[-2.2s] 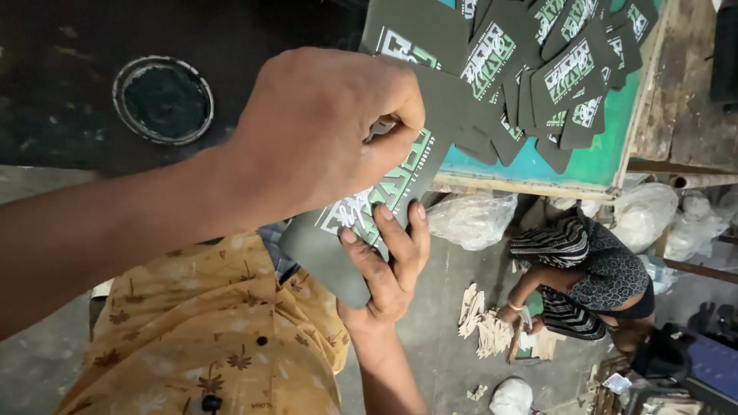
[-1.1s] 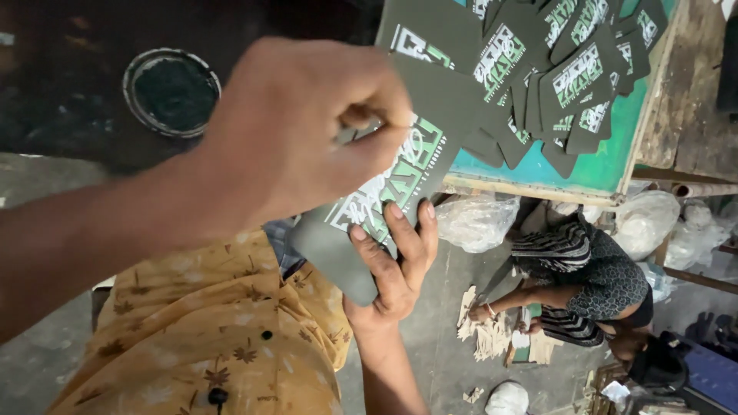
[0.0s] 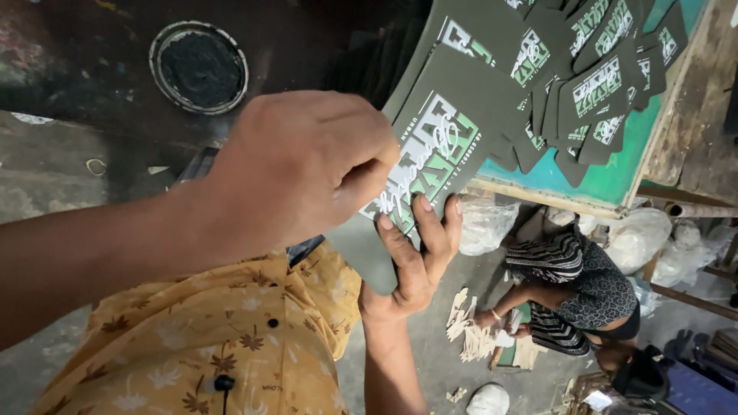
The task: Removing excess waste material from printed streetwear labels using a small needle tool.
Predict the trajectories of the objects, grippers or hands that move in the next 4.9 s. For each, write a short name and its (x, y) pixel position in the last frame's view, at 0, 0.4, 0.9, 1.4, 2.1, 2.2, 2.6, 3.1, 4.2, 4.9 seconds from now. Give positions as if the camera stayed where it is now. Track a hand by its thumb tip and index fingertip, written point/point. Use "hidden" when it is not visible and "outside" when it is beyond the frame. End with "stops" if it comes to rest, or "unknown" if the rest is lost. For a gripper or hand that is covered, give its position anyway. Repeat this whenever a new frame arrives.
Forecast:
small needle tool: hidden hidden hidden hidden (330, 123) (253, 77) hidden hidden hidden (390, 198)
olive printed streetwear label: (420, 165) (420, 166) (421, 164) (421, 164) (409, 168) (411, 171) (413, 178) (410, 182) (406, 172) (427, 160)
left hand: (384, 155)/(372, 160) (379, 167)/(367, 166) (380, 155)/(370, 161) (383, 155)/(372, 156) (325, 119)/(314, 120) (235, 74)/(224, 71) (176, 86)/(167, 74) (200, 94)/(190, 85) (191, 89)/(183, 76) (380, 198)/(370, 191)
right hand: (368, 232)/(382, 221) (367, 236)/(379, 225) (367, 232)/(380, 222) (366, 234)/(380, 222) (366, 240)/(378, 224) (375, 243)/(382, 227) (374, 249)/(383, 232) (378, 251)/(383, 230) (373, 260)/(380, 222) (379, 244)/(383, 222)

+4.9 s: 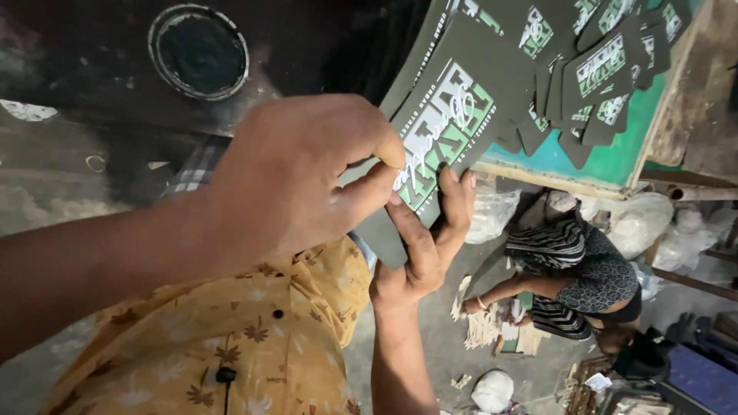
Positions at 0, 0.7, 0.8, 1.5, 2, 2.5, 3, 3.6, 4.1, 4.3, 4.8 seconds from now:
small needle tool: (402, 169) hidden hidden hidden hidden hidden hidden hidden hidden (400, 172) (281, 109)
olive printed streetwear label: (436, 136) (433, 133) (434, 134) (436, 136) (436, 135) (436, 136) (437, 135) (435, 131) (437, 131) (440, 133) (682, 118)
left hand: (391, 170)/(382, 161) (393, 166)/(383, 163) (390, 168)/(380, 165) (388, 172)/(377, 169) (390, 168)/(378, 167) (390, 159)/(381, 156) (385, 154)/(374, 157) (389, 172)/(380, 166) (393, 170)/(379, 168) (387, 172)/(379, 168) (266, 111)/(255, 110)
right hand: (387, 221)/(391, 199) (373, 222)/(380, 205) (374, 222)/(381, 204) (377, 222)/(383, 206) (373, 221)/(381, 204) (375, 225)/(381, 205) (374, 225)/(382, 205) (375, 228)/(383, 205) (375, 225)/(383, 204) (376, 221)/(383, 204) outside

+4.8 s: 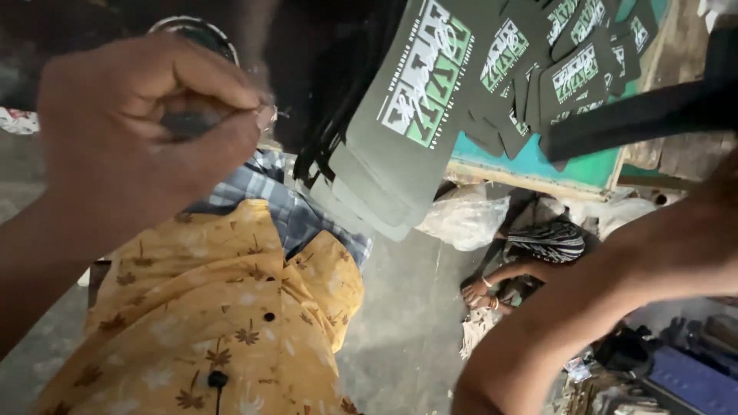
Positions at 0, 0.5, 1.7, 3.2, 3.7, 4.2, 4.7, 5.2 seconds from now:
small needle tool: (272, 111) (243, 130) hidden hidden hidden hidden hidden hidden
olive printed streetwear label: (422, 83) (422, 83) (398, 78) (415, 147) (417, 147) (412, 143) (415, 147) (408, 158)
left hand: (258, 113)/(248, 112) (228, 138)/(224, 127) (190, 77)/(185, 69) (390, 130)/(385, 123) (388, 130)/(380, 127) (380, 136)/(373, 136) (385, 130)/(370, 131) (182, 70)/(177, 56)
right hand: outside/(718, 166) (473, 164)/(509, 122) (399, 187)/(408, 159) (386, 228)/(393, 205) stops

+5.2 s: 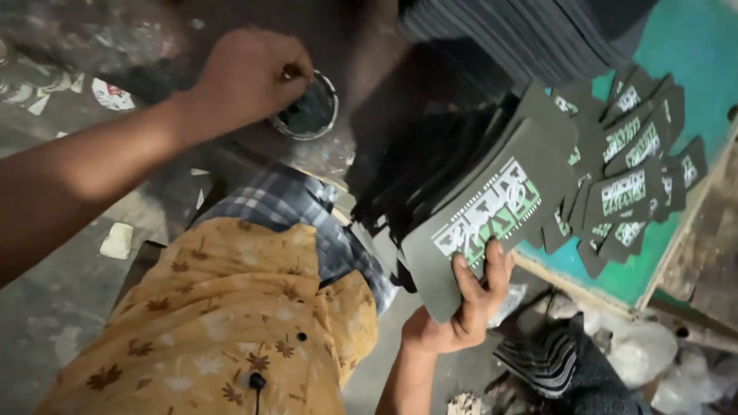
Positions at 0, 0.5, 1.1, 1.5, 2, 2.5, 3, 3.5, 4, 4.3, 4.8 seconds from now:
small needle tool: hidden hidden (403, 158) (509, 202) hidden hidden hidden hidden hidden hidden (529, 194)
left hand: (303, 83)/(304, 71) (305, 89)/(304, 78) (396, 155)/(392, 143) (500, 199)/(499, 192) (494, 193)/(493, 190) (488, 197)/(483, 194) (494, 194)/(487, 189) (486, 195)/(476, 192) (490, 194)/(481, 190) (490, 195)/(482, 194) (521, 190)/(515, 183)
right hand: (445, 272)/(455, 255) (446, 270)/(453, 256) (447, 264)/(455, 254) (451, 269)/(459, 251) (449, 270)/(457, 252) (447, 269)/(455, 251) (446, 267)/(456, 252) (448, 270)/(453, 252) (448, 269)/(454, 251) (449, 269)/(455, 252) (429, 274)/(442, 260)

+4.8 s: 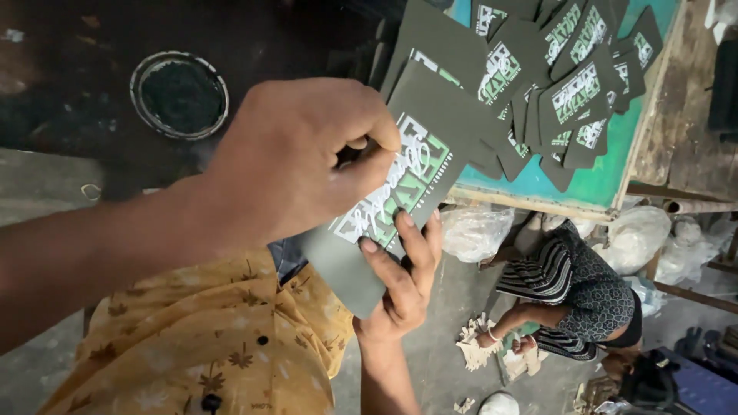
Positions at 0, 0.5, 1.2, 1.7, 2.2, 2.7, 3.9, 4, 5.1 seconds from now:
small needle tool: (399, 153) (369, 127) (327, 90) (288, 94) (255, 97) (227, 101) (436, 146) (438, 144) (392, 138)
olive printed streetwear label: (392, 187) (393, 184) (388, 179) (392, 176) (383, 174) (387, 177) (385, 189) (386, 188) (385, 182)
left hand: (392, 150)/(377, 146) (386, 152)/(377, 150) (304, 90)/(295, 93) (187, 116)/(182, 105) (190, 116)/(188, 110) (224, 107)/(214, 94) (428, 141)/(419, 135) (430, 140)/(419, 132) (387, 143)/(380, 135)
right hand: (358, 261)/(366, 242) (355, 259)/(366, 247) (351, 259)/(362, 243) (356, 243)/(367, 229) (352, 246)/(360, 225) (355, 262)/(368, 234) (347, 261)/(357, 242) stops

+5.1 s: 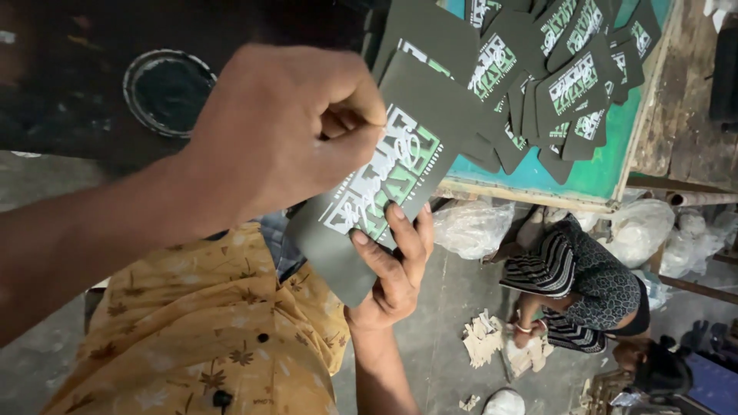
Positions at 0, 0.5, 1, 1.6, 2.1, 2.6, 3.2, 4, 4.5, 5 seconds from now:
small needle tool: (384, 127) (382, 134) (338, 193) hidden hidden hidden hidden hidden (327, 202) hidden
olive printed streetwear label: (381, 175) (380, 175) (387, 166) (385, 167) (387, 163) (386, 161) (385, 162) (386, 160) (385, 157) (390, 174)
left hand: (379, 132)/(372, 124) (376, 131)/(365, 127) (330, 199)/(322, 186) (330, 215)/(316, 217) (333, 209)/(317, 212) (328, 210)/(312, 214) (326, 212)/(308, 217) (326, 209)/(310, 218) (322, 195)/(311, 196) (168, 108)/(161, 99)

